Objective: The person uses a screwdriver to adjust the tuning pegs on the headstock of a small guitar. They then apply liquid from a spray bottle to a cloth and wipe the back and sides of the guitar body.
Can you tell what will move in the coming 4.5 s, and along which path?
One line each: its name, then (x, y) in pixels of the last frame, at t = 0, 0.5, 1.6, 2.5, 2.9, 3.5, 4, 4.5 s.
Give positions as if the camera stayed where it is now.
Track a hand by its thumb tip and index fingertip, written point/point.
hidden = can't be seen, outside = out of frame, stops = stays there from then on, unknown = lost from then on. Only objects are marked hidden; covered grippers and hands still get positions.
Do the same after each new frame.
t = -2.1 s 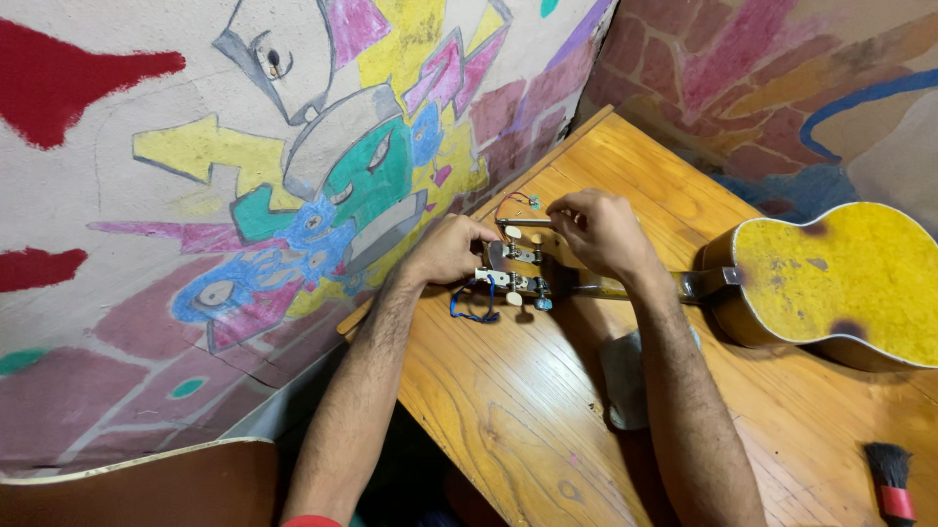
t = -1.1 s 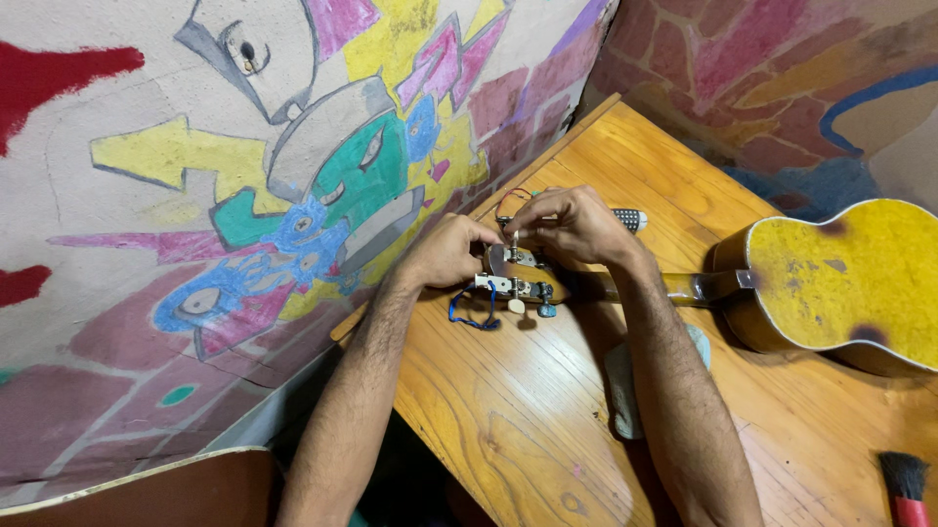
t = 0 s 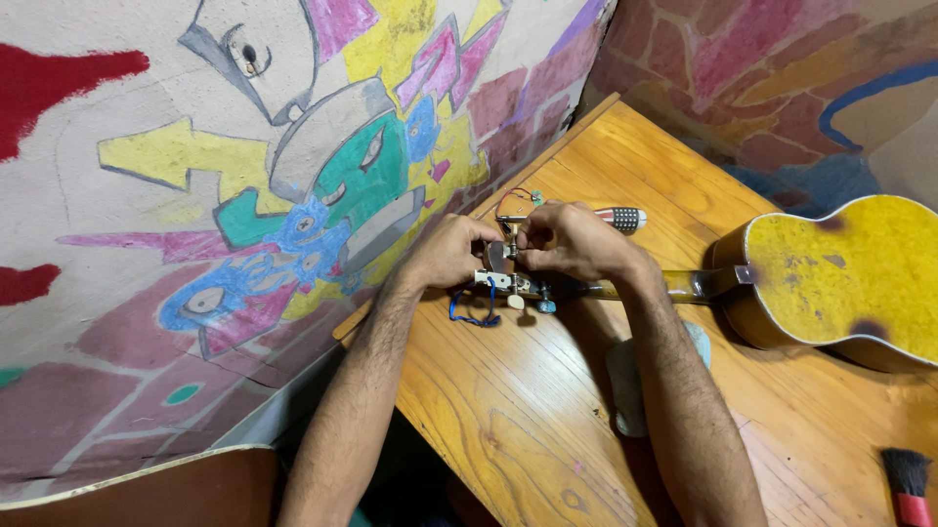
left hand: (502, 268)/(509, 252) (503, 269)/(507, 252) (525, 235)/(504, 238) (510, 236)/(524, 236) (501, 238)/(526, 233) (503, 239)/(521, 240) (519, 236)/(499, 246) (521, 239)/(498, 247)

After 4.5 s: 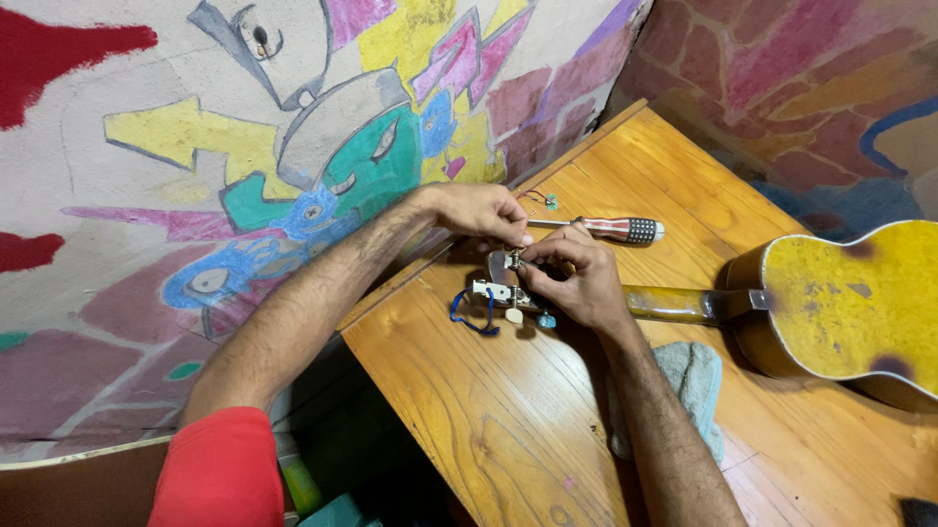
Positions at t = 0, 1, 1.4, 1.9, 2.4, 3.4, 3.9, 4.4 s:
left hand: (528, 244)/(504, 250) (524, 242)/(502, 250) (528, 239)/(512, 253) (535, 240)/(500, 243) (517, 239)/(519, 246) (524, 240)/(493, 249) (519, 242)/(510, 254) (517, 226)/(520, 247)

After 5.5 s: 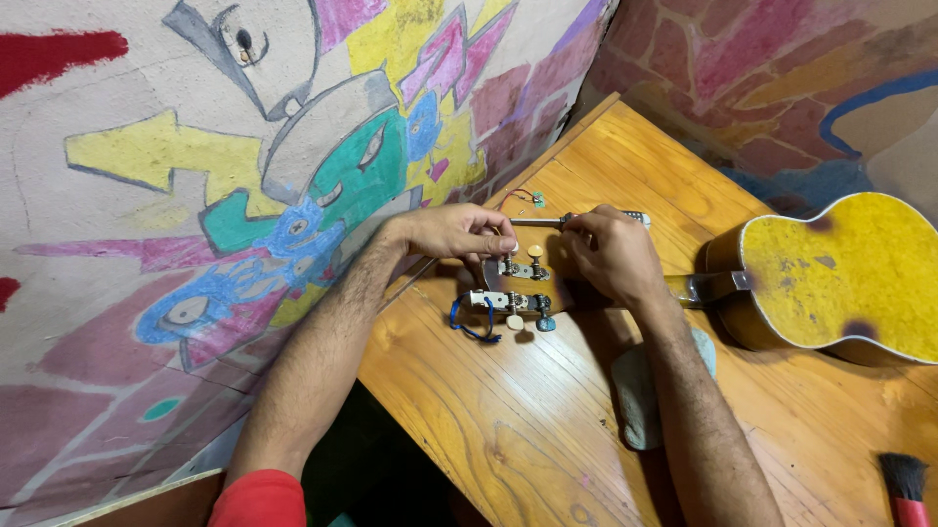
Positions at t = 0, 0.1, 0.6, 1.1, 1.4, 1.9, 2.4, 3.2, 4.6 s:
left hand: (511, 246)/(511, 252) (510, 248)/(508, 254) (491, 274)/(507, 255) (490, 275)/(509, 250) (489, 274)/(508, 250) (487, 277)/(509, 252) (489, 277)/(509, 252) (487, 279)/(509, 253) (482, 297)/(506, 271)
right hand: (568, 239)/(569, 228) (562, 235)/(557, 225) (535, 278)/(525, 261) (525, 279)/(523, 266) (525, 280)/(521, 263) (523, 285)/(518, 265) (527, 282)/(517, 262) (536, 269)/(538, 260) (538, 275)/(512, 262)

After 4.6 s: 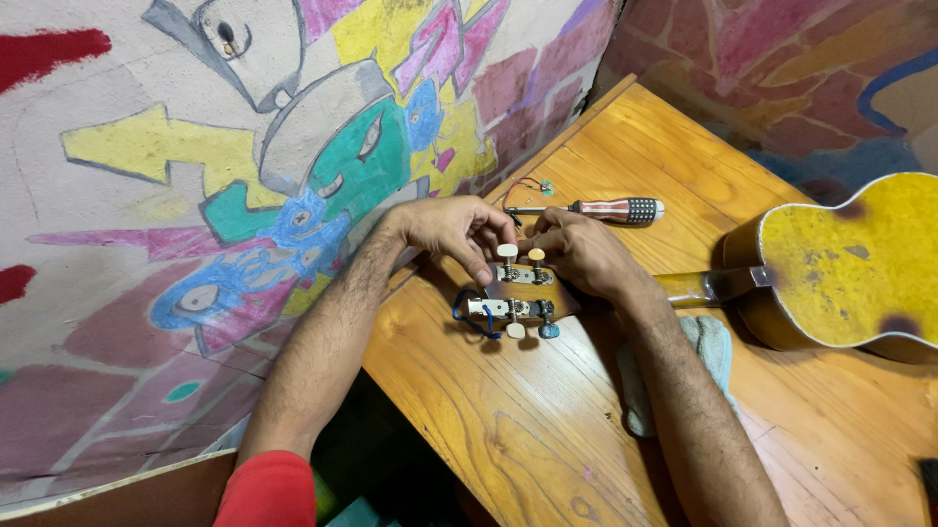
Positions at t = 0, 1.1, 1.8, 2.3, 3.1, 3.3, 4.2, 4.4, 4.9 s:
left hand: (484, 283)/(509, 258) (481, 284)/(501, 261) (492, 254)/(514, 229) (513, 281)/(500, 241) (512, 312)/(490, 244) (509, 310)/(491, 246) (505, 311)/(488, 245) (508, 310)/(490, 246) (523, 324)/(499, 247)
right hand: (541, 261)/(514, 248) (536, 248)/(533, 240) (551, 229)/(546, 214) (532, 267)/(522, 254) (520, 259)/(520, 239) (525, 261)/(518, 241) (520, 262)/(522, 251) (516, 263)/(517, 252) (594, 233)/(590, 191)

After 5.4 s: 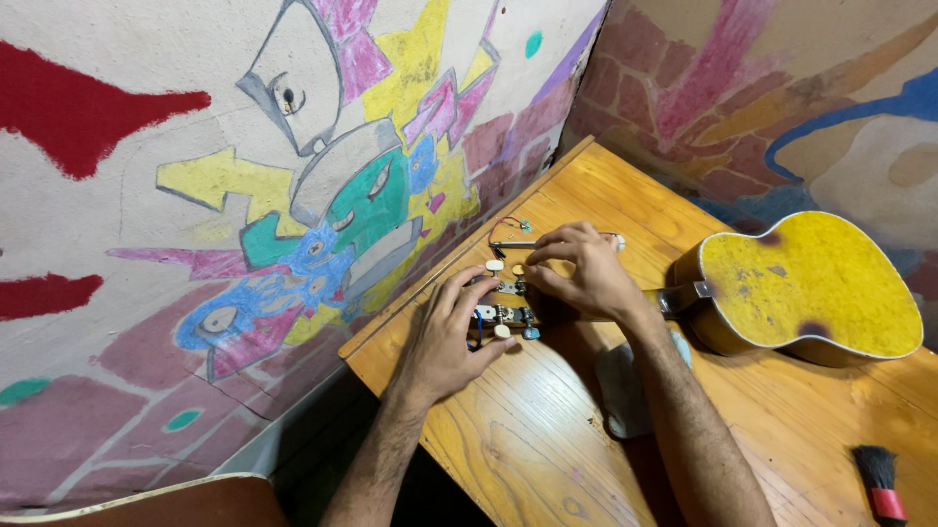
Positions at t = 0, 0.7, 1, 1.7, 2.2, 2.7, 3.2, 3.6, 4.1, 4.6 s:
left hand: (515, 347)/(492, 281) (510, 341)/(493, 280) stops
right hand: (534, 275)/(531, 264) (515, 279)/(517, 273) (510, 284)/(508, 275) (504, 288)/(506, 279) (506, 287)/(505, 280) (509, 295)/(505, 279) (508, 295)/(508, 284) (512, 292)/(508, 281) (509, 296)/(509, 282) (511, 302)/(502, 283)

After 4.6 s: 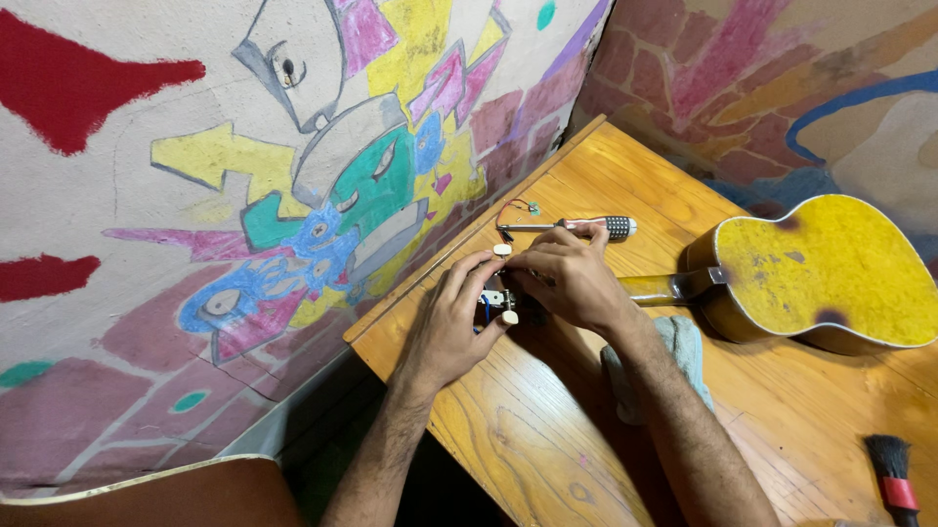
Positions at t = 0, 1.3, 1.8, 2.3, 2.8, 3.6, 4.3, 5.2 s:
left hand: (511, 321)/(497, 260) (528, 324)/(496, 261) (528, 322)/(498, 259) (529, 323)/(497, 260) (529, 323)/(497, 260) (530, 326)/(496, 260) (529, 326)/(496, 255) (533, 226)/(528, 211)
right hand: (518, 283)/(510, 264) (521, 275)/(514, 262) (518, 275)/(511, 262) (518, 279)/(512, 267) (517, 276)/(516, 267) (519, 279)/(517, 266) (538, 254)/(536, 247) (615, 236)/(618, 205)

